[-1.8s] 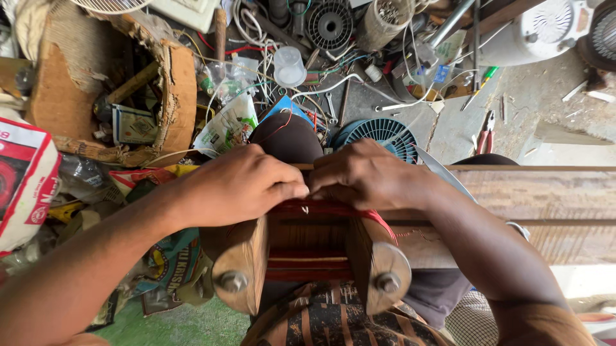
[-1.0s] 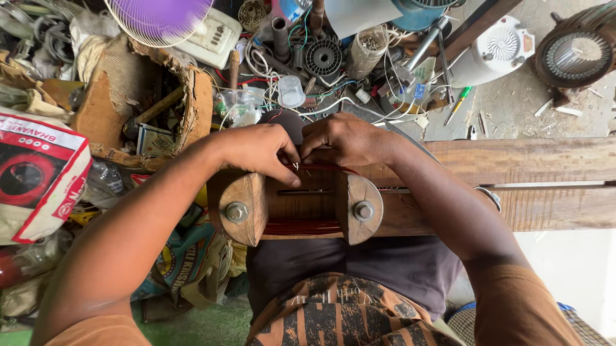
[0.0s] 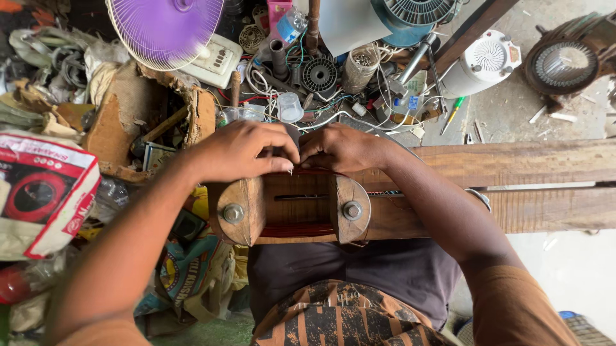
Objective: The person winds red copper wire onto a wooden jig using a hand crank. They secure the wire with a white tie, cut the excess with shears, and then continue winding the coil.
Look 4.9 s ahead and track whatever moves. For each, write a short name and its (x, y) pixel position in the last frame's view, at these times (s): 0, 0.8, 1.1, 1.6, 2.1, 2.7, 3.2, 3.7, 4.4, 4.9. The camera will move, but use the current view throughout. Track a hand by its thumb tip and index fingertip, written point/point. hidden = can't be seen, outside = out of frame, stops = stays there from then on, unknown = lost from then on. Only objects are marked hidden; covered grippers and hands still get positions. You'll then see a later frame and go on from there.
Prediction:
white tie string: (291, 170) (286, 172) (288, 171) (289, 171) (291, 170) (298, 169) (304, 167) (297, 163) stops
left hand: (289, 176)/(292, 161) (291, 184)/(275, 164) (290, 175)/(284, 165) (296, 179)/(282, 161) (301, 178)/(283, 160) (299, 170)/(298, 164) (292, 168)/(292, 164) (295, 154)/(289, 153) (300, 156)/(297, 155) (295, 160)/(284, 133)
right hand: (309, 169)/(300, 166) (300, 167)/(295, 163) (303, 165)/(300, 168) (306, 171)/(294, 168) (301, 170)/(296, 167) (306, 165)/(302, 157) (328, 161)/(314, 159) (301, 165)/(300, 142) (311, 162)/(307, 157) (307, 163)/(304, 159)

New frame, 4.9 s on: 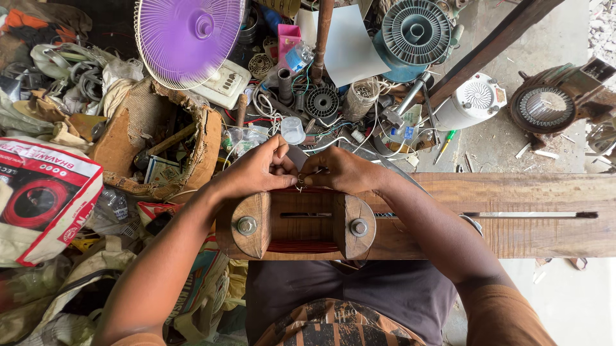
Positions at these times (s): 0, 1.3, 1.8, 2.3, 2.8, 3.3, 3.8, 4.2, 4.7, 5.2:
left hand: (294, 181)/(285, 155) (294, 173)/(289, 168) (293, 179)/(286, 172) (303, 168)/(300, 173) (298, 180)/(297, 180) (302, 178)/(307, 180) (297, 185)/(301, 166) (295, 186)/(289, 167) (284, 184)/(291, 178) (295, 184)/(293, 183)
right hand: (306, 185)/(303, 181) (304, 178)/(302, 180) (313, 184)/(312, 179) (327, 174)/(336, 181) (310, 171)/(323, 189) (309, 184)/(313, 196) (308, 158)/(308, 172) (309, 157)/(306, 168) (309, 161)/(311, 177) (303, 176)/(309, 188)

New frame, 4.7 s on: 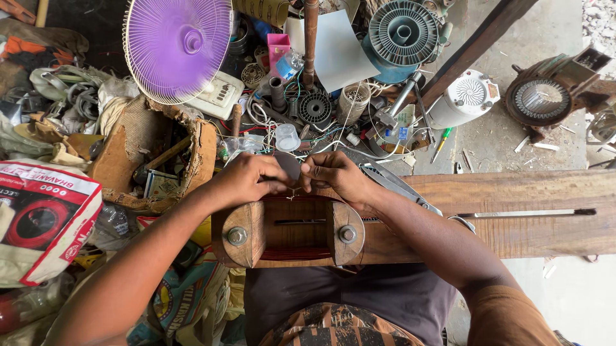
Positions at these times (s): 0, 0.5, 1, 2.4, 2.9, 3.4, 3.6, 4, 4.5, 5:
large metal shears: (421, 201) (421, 201) (421, 201) (431, 206) (396, 190) (329, 180) (328, 181) (334, 184) (339, 187) (470, 206)
white tie string: (293, 192) (291, 193) (291, 197) (296, 186) (301, 184) (296, 183) (292, 184) (288, 179) (290, 192) (290, 192)
left hand: (281, 190)/(288, 184) (292, 190)/(290, 189) (294, 187)/(292, 192) (300, 179)/(297, 178) (309, 170)/(306, 170) (318, 174)/(315, 174) (318, 174)/(317, 176) (325, 179)/(323, 181) (322, 162)/(321, 164) (304, 190)/(308, 185)
right hand: (304, 166)/(307, 183) (299, 181)/(306, 193) (304, 177)/(314, 192) (445, 242)/(458, 217) (413, 212)/(395, 191) (364, 192)/(358, 186) (364, 190)/(362, 187) (373, 200)/(364, 189) (383, 211)/(366, 195) (454, 208)/(474, 182)

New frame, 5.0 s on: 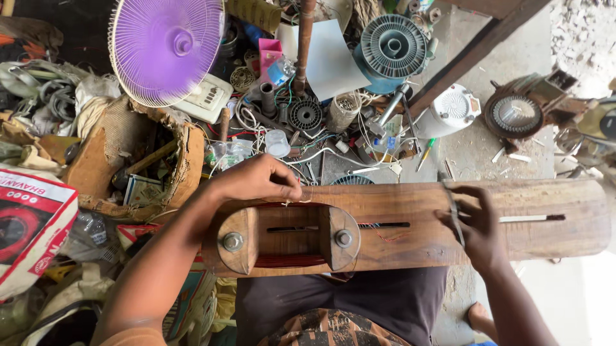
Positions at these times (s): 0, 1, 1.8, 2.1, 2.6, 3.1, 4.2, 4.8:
wooden winding jig with red wire coils: (390, 232) (399, 225) (411, 229) stops
brown cloth rag: hidden hidden hidden hidden hidden (371, 324) (343, 272) (338, 283)
left hand: (295, 197)/(298, 192) (257, 209)/(262, 195) (310, 231)/(305, 224) (318, 228)/(312, 210) (256, 275)/(256, 269) (333, 341)/(333, 280) (333, 290)/(329, 262) (332, 298)/(334, 242)
right hand: (438, 215)/(456, 190) (397, 270)/(404, 275) (473, 265)/(468, 269) (310, 253)/(315, 256) (302, 230)/(297, 227) outside (364, 290)/(363, 258) (334, 304)/(349, 268)

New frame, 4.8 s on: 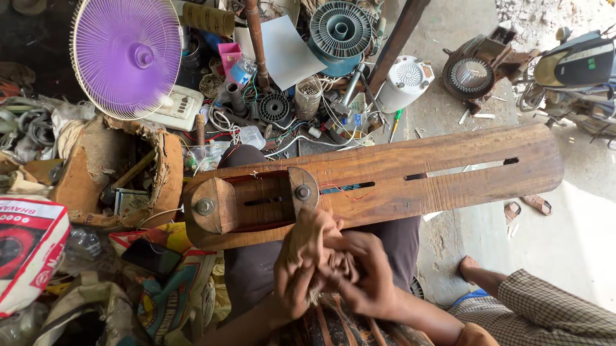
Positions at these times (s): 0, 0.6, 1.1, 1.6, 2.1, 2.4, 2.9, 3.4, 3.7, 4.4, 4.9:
wooden winding jig with red wire coils: (373, 181) (373, 181) (354, 179) (205, 91) (221, 121) (247, 144) (224, 174) (216, 134) (228, 128) (264, 140) (228, 133)
brown cloth rag: (322, 252) (383, 180) (349, 125) (373, 17) (337, 69) (320, 93) (299, 123) (290, 195) (302, 200) (321, 204) (318, 225)
left hand: (317, 264)/(315, 217) (298, 265)/(302, 256) (255, 218)/(280, 194) (150, 92)/(151, 75) (190, 173)/(174, 148) (233, 171)/(232, 164) outside outside/(122, 79) outside/(146, 67) (285, 178)/(333, 73) (252, 129)/(254, 58)
right hand: (322, 271)/(332, 237) (376, 162)/(376, 151) (335, 150)/(344, 120) (328, 30)/outside (272, 141)/(272, 122) (280, 156)/(277, 144) (295, 144)/(289, 138) (298, 152)/(284, 143) (293, 175)/(292, 162) (308, 174)/(298, 166) (314, 220)/(323, 221)

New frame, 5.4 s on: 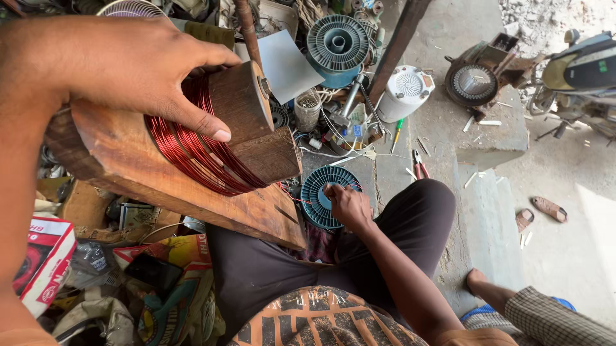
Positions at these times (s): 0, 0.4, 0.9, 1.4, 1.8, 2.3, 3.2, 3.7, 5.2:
wooden winding jig with red wire coils: (197, 159) (198, 157) (241, 147) (267, 138) (275, 141) (250, 152) (270, 151) (248, 134) (251, 144)
brown cloth rag: (333, 192) (348, 297) (296, 274) (332, 106) (312, 11) (343, 194) outside (319, 196) hidden
loose red copper wire strand: (300, 200) (316, 243) (302, 209) (313, 193) (325, 190) (324, 191) (323, 192) (305, 175) hidden
left hand: (214, 134)/(223, 58) (217, 128)/(217, 51) (268, 123)/(239, 81) (209, 59)/(244, 78) (245, 86)/(254, 92) (189, 108)/(221, 115) (228, 103)/(256, 109) (161, 39)/(209, 67) (185, 81)/(237, 66)
right hand: (331, 193)/(331, 190) (361, 306)/(347, 284) (313, 294)/(296, 273) (332, 91)/(366, 54) outside (329, 191)/(328, 183) outside (312, 202)/(314, 193) (321, 143)/(317, 138)

